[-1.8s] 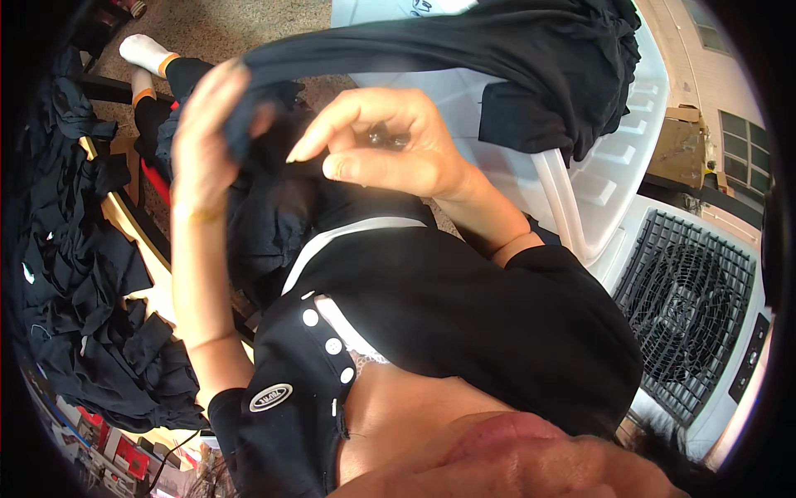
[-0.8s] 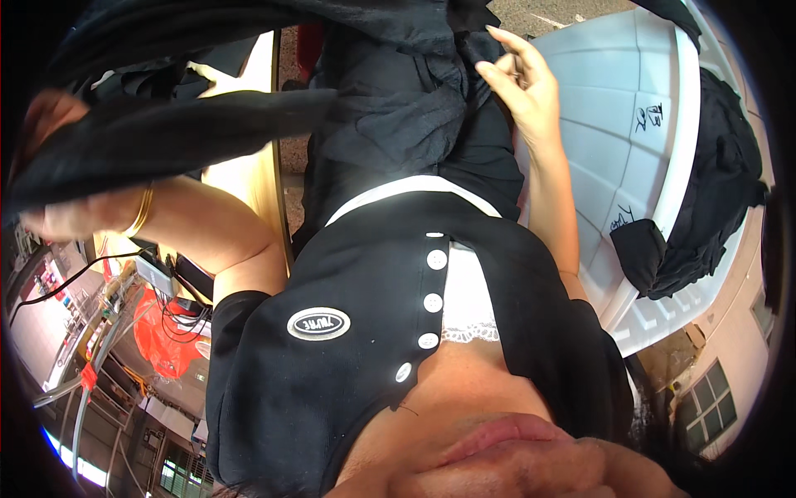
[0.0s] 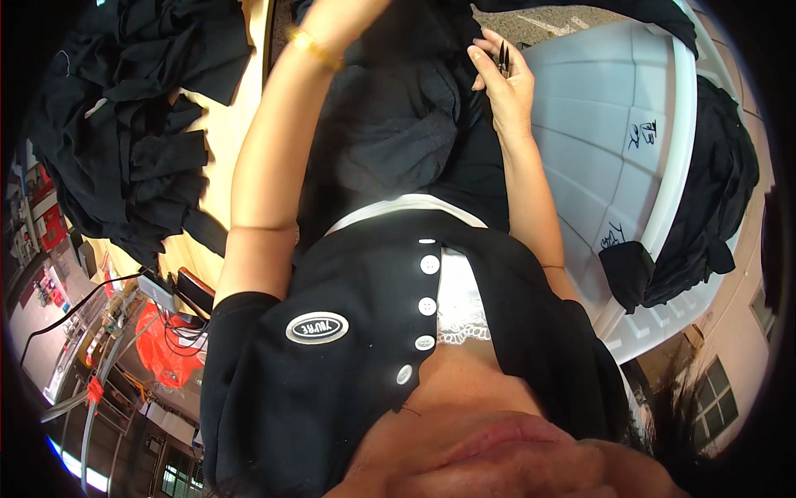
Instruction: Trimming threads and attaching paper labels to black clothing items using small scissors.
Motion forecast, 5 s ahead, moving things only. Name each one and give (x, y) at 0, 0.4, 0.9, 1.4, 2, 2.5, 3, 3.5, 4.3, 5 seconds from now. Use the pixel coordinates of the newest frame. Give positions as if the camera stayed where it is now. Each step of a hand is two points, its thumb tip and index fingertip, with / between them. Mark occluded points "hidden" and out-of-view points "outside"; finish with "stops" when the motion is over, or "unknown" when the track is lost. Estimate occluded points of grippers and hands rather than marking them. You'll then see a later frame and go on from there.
black long-sleeved garment: (398, 93) (362, 96) (398, 135) (386, 122) (412, 115) (403, 129) (411, 130) (409, 124) (401, 42) (388, 69)
small black thread snips: (504, 60) (504, 56) (481, 58) (483, 60) (527, 62) (473, 59) (462, 53) (499, 52) (454, 25) (422, 9)
left hand: outside (243, 81)/(271, 25) (363, 72)/(385, 54) outside (392, 25)/(407, 25) (385, 25)/(400, 29) (392, 24)/(408, 27) (410, 47)/(420, 46) (403, 64)/(396, 45) (150, 294)/(160, 292)
right hand: (469, 50)/(481, 33) (463, 40)/outside (440, 53)/(436, 45) (433, 63)/(444, 27) (501, 56)/(506, 56) (457, 70)/(455, 22) (450, 64)/(443, 26) (469, 56)/(470, 44) (511, 34)/(508, 11) (410, 21)/(398, 10)

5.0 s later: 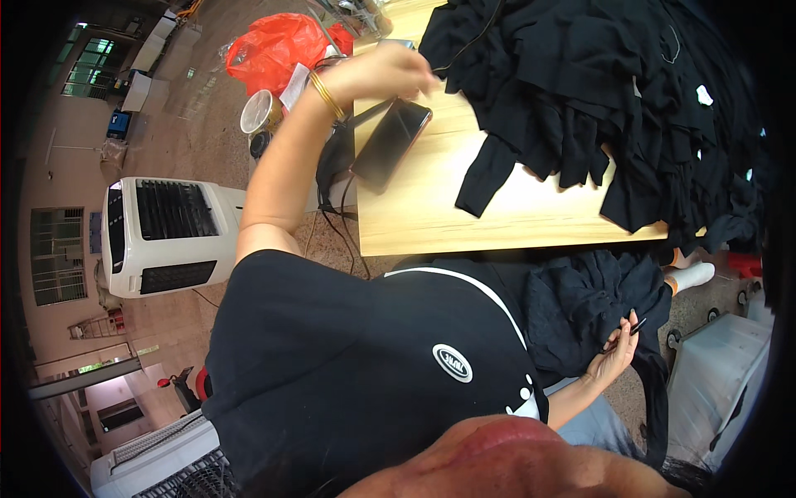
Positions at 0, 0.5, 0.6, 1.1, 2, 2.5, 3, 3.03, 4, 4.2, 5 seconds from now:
small black thread snips: (634, 330) (631, 337) (630, 337) (627, 342) (625, 342) (626, 340) (621, 355) (621, 358) (634, 372) (636, 370) (629, 364)
white and orange bandage packet: hidden hidden hidden hidden hidden outside (608, 310) (611, 318) (620, 334) (622, 338) (609, 338)
left hand: (432, 81)/(421, 89) outside outside outside outside outside (620, 273)/(615, 276) (622, 279)/(617, 283) (624, 317)/(619, 320) (629, 330)/(627, 334) (623, 332)/(618, 338)
right hand: (628, 325)/(633, 312) (625, 331)/(629, 319) (625, 331)/(629, 320) (623, 335)/(627, 325) (621, 333)/(625, 323) (624, 330)/(628, 320) (612, 340)/(622, 328) (612, 342)/(621, 331) (632, 360)/(634, 352) (634, 358)/(637, 354) (624, 347)/(624, 345)

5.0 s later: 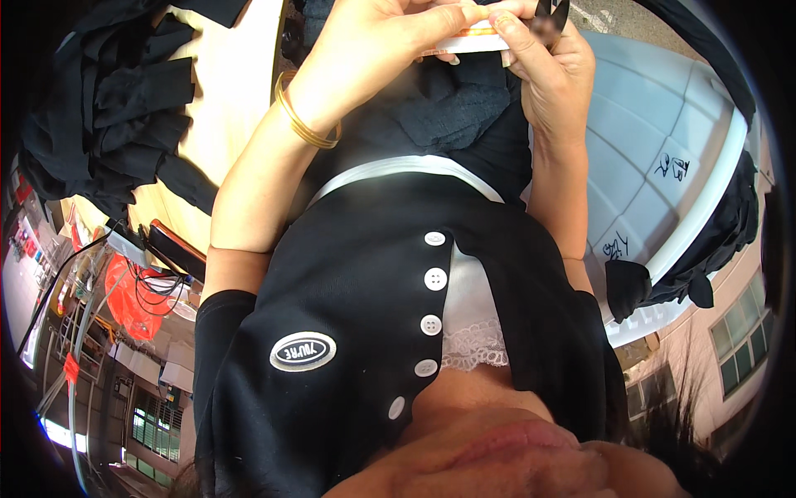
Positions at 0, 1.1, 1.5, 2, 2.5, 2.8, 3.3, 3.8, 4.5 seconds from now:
small black thread snips: (550, 21) (592, 39) (602, 47) (616, 81) (621, 87) (592, 66) (566, 54) (567, 58) (560, 51)
white and orange bandage packet: (466, 39) (463, 48) (473, 47) (454, 28) (479, 41) (474, 55) (474, 60) (467, 73) (462, 82)
left hand: (465, 10)/(479, 19) (460, 8)/(484, 16) (471, 18)/(479, 19) outside (467, 15)/(461, 6) (473, 33)/outside (492, 32)/(507, 12) (481, 32)/(489, 32) (481, 36)/(488, 42)
right hand: (504, 16)/(500, 13) (553, 20)/(539, 16) (558, 24)/(548, 14) (580, 57)/(582, 52) (596, 62)/(597, 55) (557, 42)/(556, 23) (508, 31)/(504, 28) (498, 28)/(503, 22) (556, 84)/(554, 82)

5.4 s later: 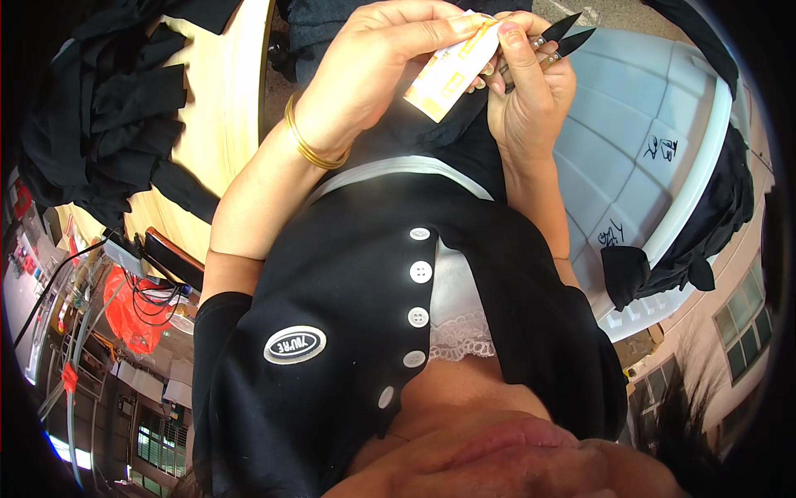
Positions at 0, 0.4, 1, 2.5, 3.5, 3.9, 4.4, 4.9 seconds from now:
small black thread snips: (557, 41) (557, 45) (556, 52) (498, 30) (495, 30) (482, 36) (496, 40) (531, 34)
white and orange bandage packet: (453, 68) (450, 56) (491, 38) (421, 31) (420, 39) (416, 47) (422, 30) (450, 20)
left hand: (454, 20)/(481, 24) (462, 24)/(489, 25) (460, 50)/(471, 34) (374, 14)/(406, 15) (376, 33)/(397, 32) (380, 33)/(399, 36) (399, 27)/(413, 27) (438, 27)/(454, 25)
right hand: (513, 33)/(500, 28) (510, 31)/(499, 20) (517, 43)/(498, 19) (452, 36)/(440, 17) (449, 41)/(437, 27) (483, 52)/(472, 40) (433, 20)/(428, 2) (456, 35)/(453, 9)

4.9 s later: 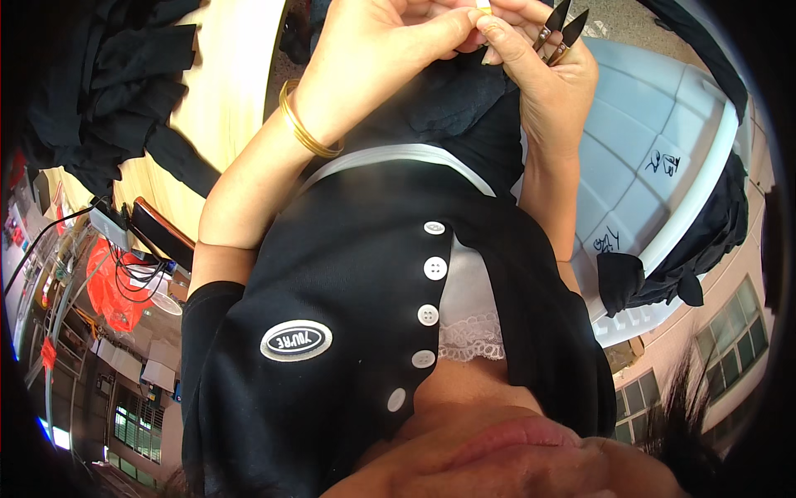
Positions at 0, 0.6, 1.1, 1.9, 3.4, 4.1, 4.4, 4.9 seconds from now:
small black thread snips: (558, 35) (554, 36) (563, 41) (563, 36) (574, 41) (555, 40) stops
white and orange bandage packet: (483, 9) (477, 7) (491, 13) (492, 7) (499, 3) (496, 0) (504, 2) (511, 8)
left hand: (472, 13)/(486, 14) (467, 19)/(479, 12) (483, 22)/(486, 13) (497, 14)/(491, 15) (484, 7)/(484, 9) (468, 16)/outside (500, 18)/(516, 5) (489, 16)/(505, 2)
right hand: (485, 25)/(484, 0) (484, 20)/outside (514, 25)/(516, 15) (505, 23)/(496, 5) (525, 27)/(518, 19) (507, 23)/(504, 13) (498, 27)/(493, 15) outside

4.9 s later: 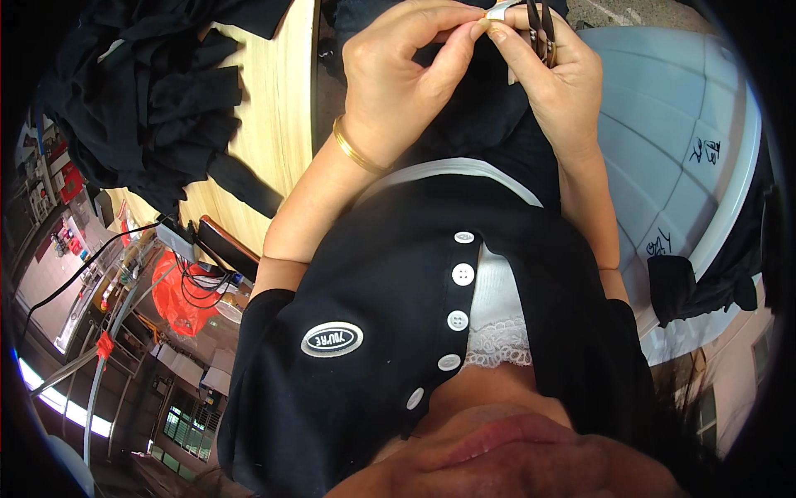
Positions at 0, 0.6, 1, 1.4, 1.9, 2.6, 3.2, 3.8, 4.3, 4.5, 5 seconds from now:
small black thread snips: (541, 34) (529, 34) (531, 33) (524, 28) (529, 27) (522, 23) (533, 22) (538, 30) (535, 30) (537, 35) (571, 78)
white and orange bandage packet: (498, 12) (494, 17) (492, 18) (487, 17) (488, 16) (485, 16) (493, 13) (507, 15) (497, 15) (490, 23) (502, 44)
left hand: (481, 26)/(489, 9) (472, 18)/(483, 10) (472, 20)/(480, 12) (484, 21)/(493, 10) (457, 25)/(472, 12) (461, 21)/(475, 5) (471, 15)/(482, 10) (494, 11)/(507, 7) (475, 5)/outside outside outside
right hand: (493, 5)/(491, 0) (490, 34)/(490, 31) (490, 30)/(487, 30) (487, 31)/(477, 19) (491, 32)/(479, 23) (492, 32)/(476, 28) (494, 23)/(480, 18) (496, 26)/(497, 32) (501, 29)/(495, 26) (503, 40)/(498, 38) (533, 84)/(527, 83)

